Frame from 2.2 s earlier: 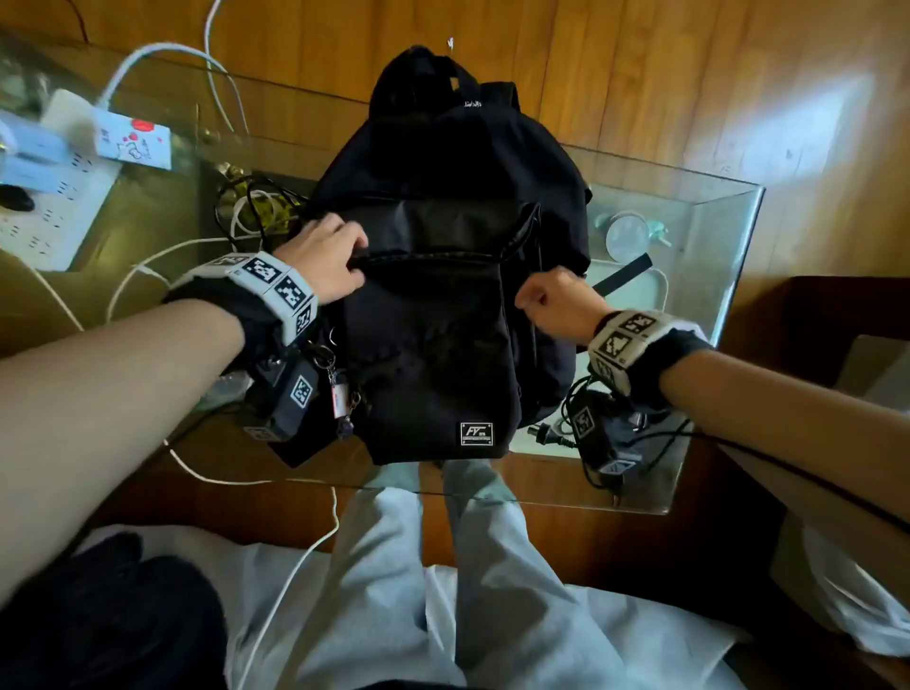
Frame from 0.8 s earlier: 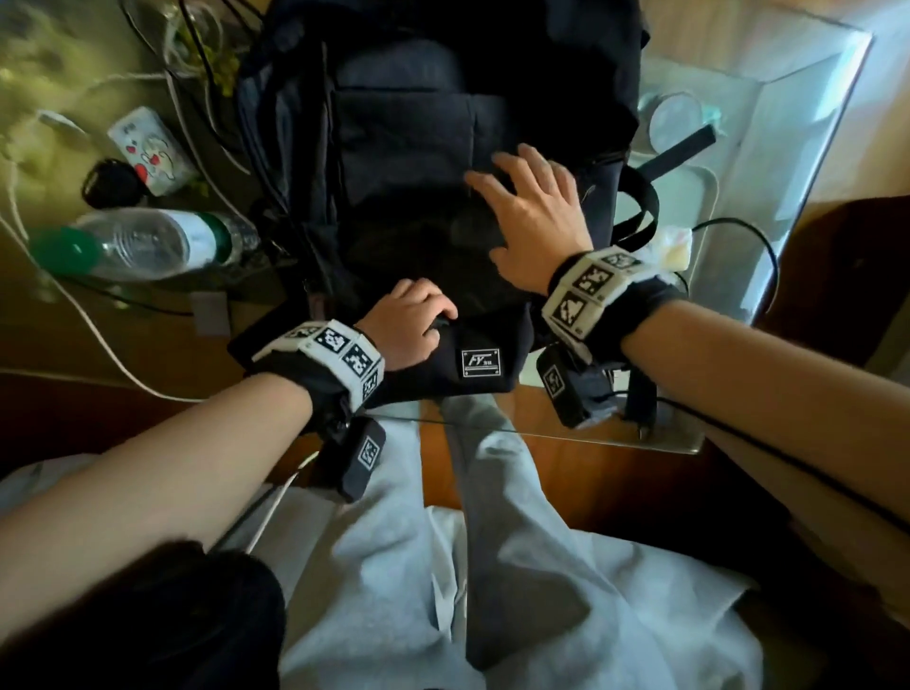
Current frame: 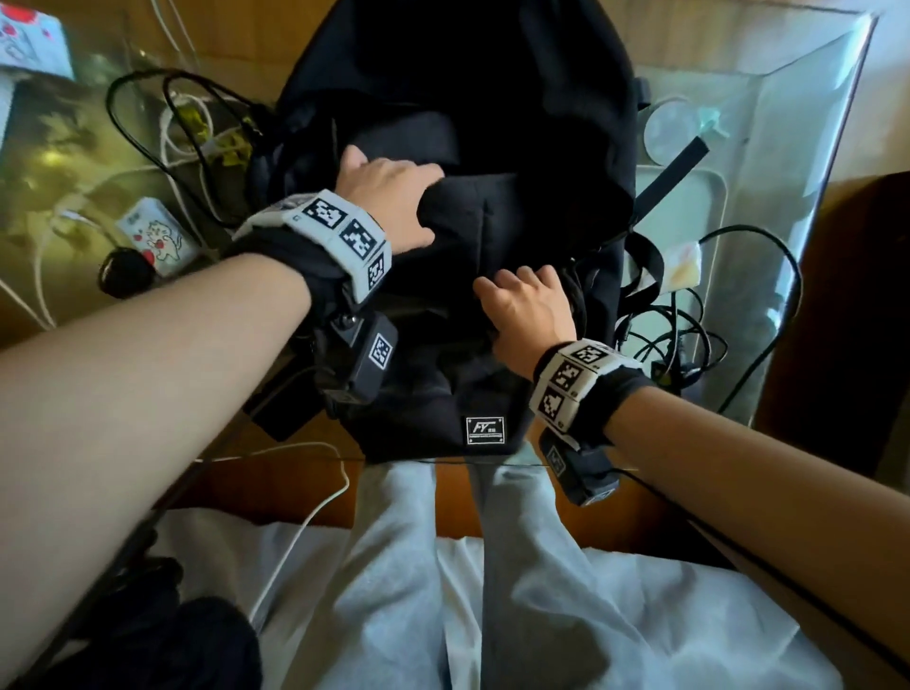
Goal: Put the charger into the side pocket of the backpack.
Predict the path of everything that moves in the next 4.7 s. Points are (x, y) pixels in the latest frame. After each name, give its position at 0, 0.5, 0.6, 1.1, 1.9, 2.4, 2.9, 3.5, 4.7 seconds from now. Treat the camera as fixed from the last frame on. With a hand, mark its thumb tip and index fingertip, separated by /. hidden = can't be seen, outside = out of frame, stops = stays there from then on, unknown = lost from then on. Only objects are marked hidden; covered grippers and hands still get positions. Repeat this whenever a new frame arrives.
black backpack: (455, 213) (450, 220) (450, 221) (502, 214) (488, 214) (501, 222) (482, 227) (478, 244) (476, 246)
small white and yellow packet: (682, 265) (682, 265) (682, 265) (682, 265) (682, 265) (682, 265) (675, 267) hidden (480, 335)
left hand: (433, 226)/(435, 176) (435, 295)/(460, 274) (423, 298)/(461, 276) (424, 387)/(462, 384) (481, 429)/(502, 337) (531, 362)/(494, 390) (530, 331)/(516, 338) (529, 339)/(524, 345) (430, 455)/(472, 381)
right hand: (499, 330)/(482, 294) (503, 316)/(486, 281) (502, 296)/(485, 277) (577, 222)/(508, 100) (645, 344)/(585, 295) (645, 421)/(633, 435) (690, 308)/(671, 270) (666, 278)/(666, 268) (505, 381)/(532, 293)

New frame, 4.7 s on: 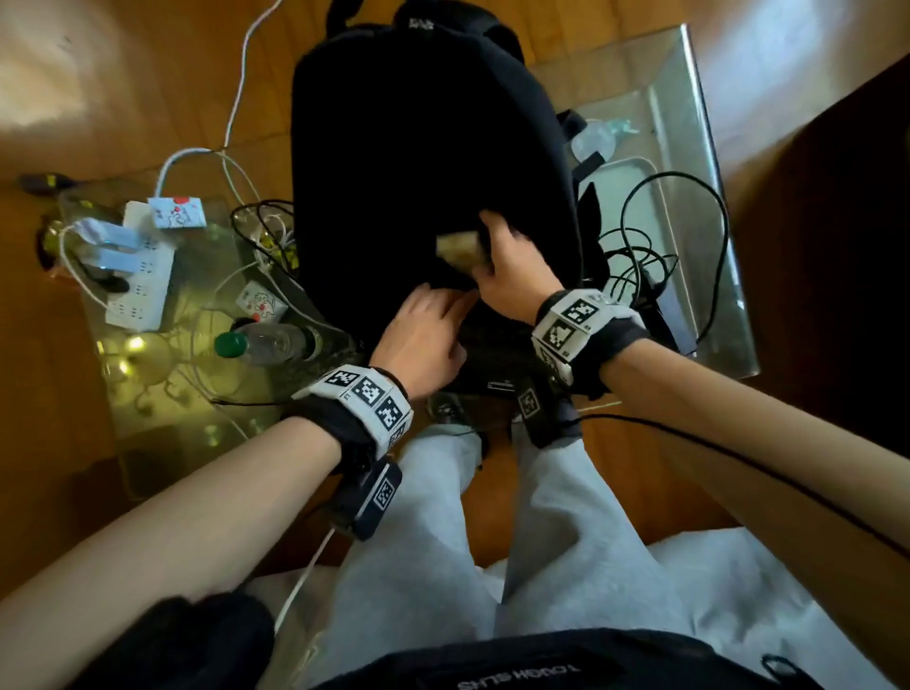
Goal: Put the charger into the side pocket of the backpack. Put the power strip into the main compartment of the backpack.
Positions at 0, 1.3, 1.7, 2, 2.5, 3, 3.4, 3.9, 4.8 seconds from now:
black backpack: (441, 199) (438, 173) (493, 169) (493, 153) (504, 195) (511, 210) (516, 179) (504, 173) (509, 192)
small cream yellow packet: hidden (345, 298) (345, 298) (345, 298) (362, 306) (363, 308) (353, 279) hidden hidden
clear bottle with green cap: (267, 343) (242, 363) (217, 364) (210, 369) stops
left hand: (454, 346)/(468, 292) (207, 386)/(203, 373) (186, 375)/(187, 363) (263, 332)/(273, 321) (337, 317)/(368, 288) (347, 304)/(362, 286) (362, 289)/(352, 262) (496, 200)/(505, 176) (237, 287)/(240, 277)
right hand: (476, 263)/(478, 213) (405, 266)/(432, 261) (473, 233)/(494, 223) (462, 227)/(476, 213) (478, 269)/(483, 231) (483, 272)/(489, 230) (479, 278)/(476, 234) (532, 292)/(516, 252) (448, 293)/(484, 252)

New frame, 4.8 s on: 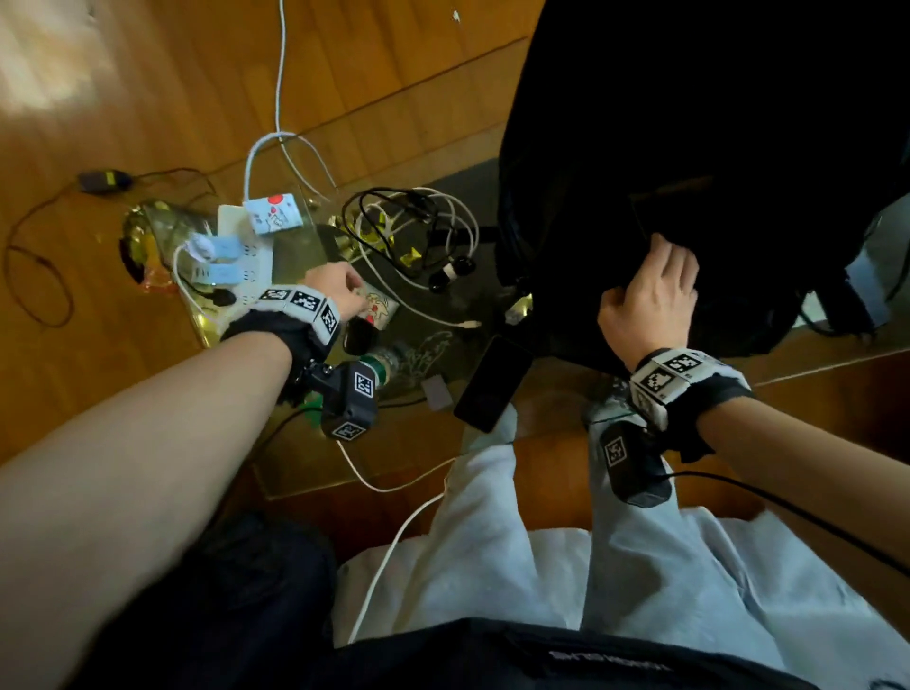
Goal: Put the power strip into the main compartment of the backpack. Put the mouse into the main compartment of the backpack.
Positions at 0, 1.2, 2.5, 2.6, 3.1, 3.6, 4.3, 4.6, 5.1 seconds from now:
black backpack: (704, 164) (631, 192) (627, 195) (637, 187) (665, 181) (649, 183) (698, 191) (668, 203) (667, 193)
small cartoon-printed pack: (373, 304) (312, 237) hidden hidden hidden hidden hidden hidden hidden
white pack with red print: (273, 213) (274, 212) (386, 258) (409, 261) (521, 230) (676, 252) hidden hidden hidden
left hand: (363, 300)/(361, 287) (313, 230)/(286, 227) (383, 261)/(370, 238) (407, 263)/(395, 240) (531, 244)/(518, 186) (710, 267)/(704, 159) (656, 269)/(666, 263) (639, 305)/(653, 292) (454, 411)/(468, 401)
right hand: (617, 292)/(659, 239) (567, 277)/(622, 248) (542, 285)/(598, 256) (548, 286)/(597, 253) (601, 285)/(603, 267) (632, 337)/(621, 288) (764, 248)/(737, 234) (705, 287)/(687, 260) (618, 301)/(635, 261)

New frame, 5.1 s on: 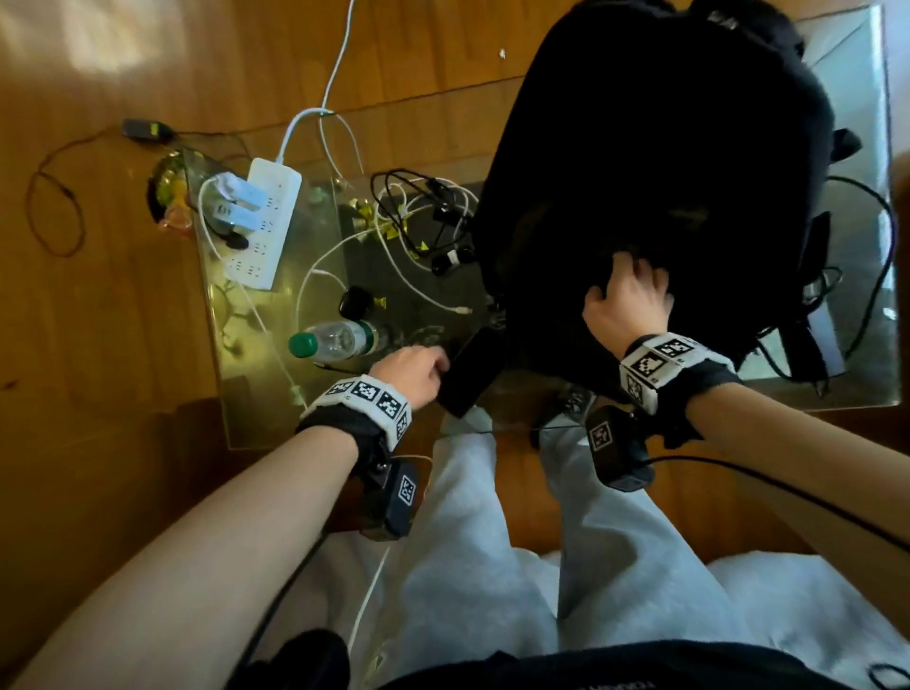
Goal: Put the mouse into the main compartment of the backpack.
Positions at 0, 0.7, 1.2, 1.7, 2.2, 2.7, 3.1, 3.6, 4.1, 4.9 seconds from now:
black backpack: (654, 199) (607, 195) (621, 193) (611, 194) (594, 224) (629, 196) (642, 196) (642, 215) (622, 229) (637, 199)
clear bottle with green cap: (338, 341) (322, 305) (293, 181) (297, 171) stops
small rounded black mouse: (355, 303) (355, 303) (355, 303) (355, 303) (360, 305) (490, 225) hidden hidden hidden hidden
small black bundle with white band: (452, 259) (452, 259) (452, 259) (452, 259) (452, 259) (452, 259) (452, 258) (452, 258) (451, 271) (567, 208)
left hand: (432, 371)/(447, 368) (306, 292)/(295, 277) (272, 172)/(263, 154) (310, 248)/(296, 223) (366, 319)/(349, 295) (481, 246)/(490, 209) (557, 180)/(581, 162) (444, 279)/(454, 264) (445, 280)/(440, 274) (579, 210)/(589, 188)
right hand: (599, 289)/(619, 259) (548, 278)/(595, 250) (547, 275)/(593, 250) (543, 270)/(588, 245) (537, 279)/(588, 251) (530, 287)/(571, 260) (548, 292)/(576, 254) (561, 293)/(575, 258) (553, 293)/(578, 256) (647, 311)/(631, 263)

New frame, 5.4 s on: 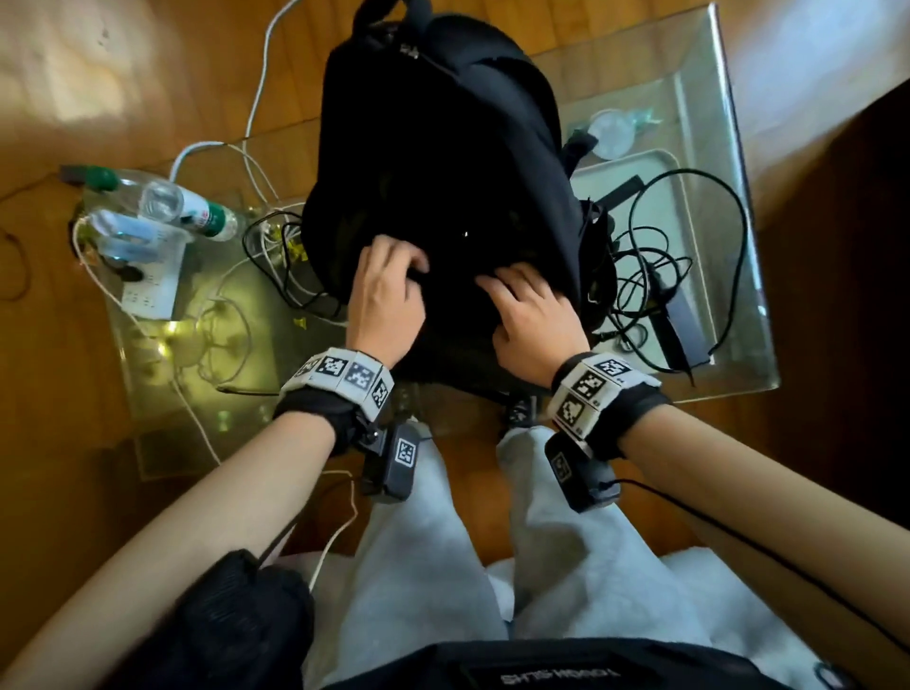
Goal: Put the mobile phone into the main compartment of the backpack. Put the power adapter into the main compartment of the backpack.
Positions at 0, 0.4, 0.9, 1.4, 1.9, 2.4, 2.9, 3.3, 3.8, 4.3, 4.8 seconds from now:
black backpack: (448, 213) (456, 235) (477, 263) (477, 249) (444, 219) (470, 188) (466, 195) (458, 193) (453, 203) (442, 228) (445, 256)
black mobile phone: (367, 386) (367, 386) (371, 367) (336, 379) (450, 196) hidden hidden hidden hidden hidden hidden
black power adapter with cable: (678, 327) (678, 327) (678, 327) (678, 327) (678, 327) (678, 327) (678, 327) (678, 327) (678, 327) (666, 302) (657, 299)
left hand: (403, 286)/(418, 274) (347, 391)/(321, 362) (390, 396)/(351, 360) (364, 385)/(315, 360) (455, 258)/(408, 170) (504, 244)/(536, 178) (482, 216)/(480, 195) (480, 269)/(490, 253) (467, 298)/(471, 266) (476, 288)/(469, 259) (474, 295)/(469, 274)
right hand: (501, 327)/(483, 271) (483, 316)/(476, 284) (468, 323)/(471, 291) (458, 328)/(469, 296) (470, 345)/(464, 307) (500, 311)/(484, 276) (504, 320)/(483, 284) (524, 349)/(501, 314) (620, 419)/(624, 400) (621, 307)/(677, 261) (609, 319)/(661, 269)

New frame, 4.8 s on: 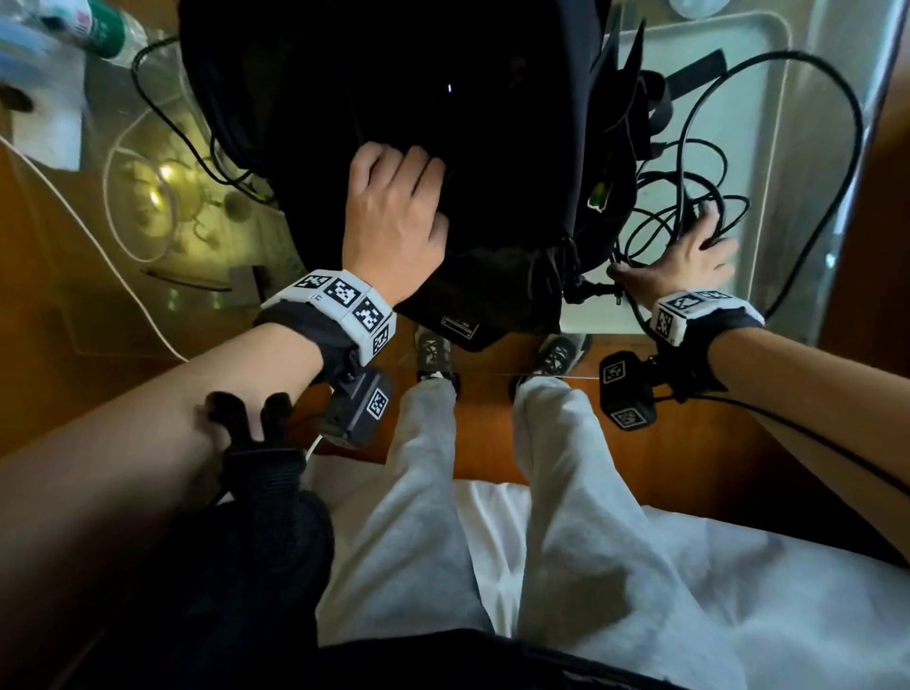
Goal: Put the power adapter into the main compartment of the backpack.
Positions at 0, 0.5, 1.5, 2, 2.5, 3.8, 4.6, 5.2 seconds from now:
black backpack: (405, 142) (417, 129) (364, 82) (339, 41) (339, 41) outside outside outside
black power adapter with cable: (690, 249) (668, 314) (523, 319) (302, 274) (399, 220) (393, 102) (431, 146) (395, 122)
left hand: (429, 211)/(426, 176) (440, 209)/(450, 137) (328, 346)/(368, 243) (155, 491)/(97, 87) (191, 227)/(213, 98) (293, 221)/(303, 206) (310, 241)/(326, 218) (303, 250)/(319, 227)
right hand: (616, 268)/(707, 210) (626, 340)/(681, 300) (462, 475)/(507, 352) (228, 458)/(11, 249) (331, 361)/(322, 230) (349, 56)/(312, 13) (379, 112)/(405, 40) (344, 38)/(356, 27)

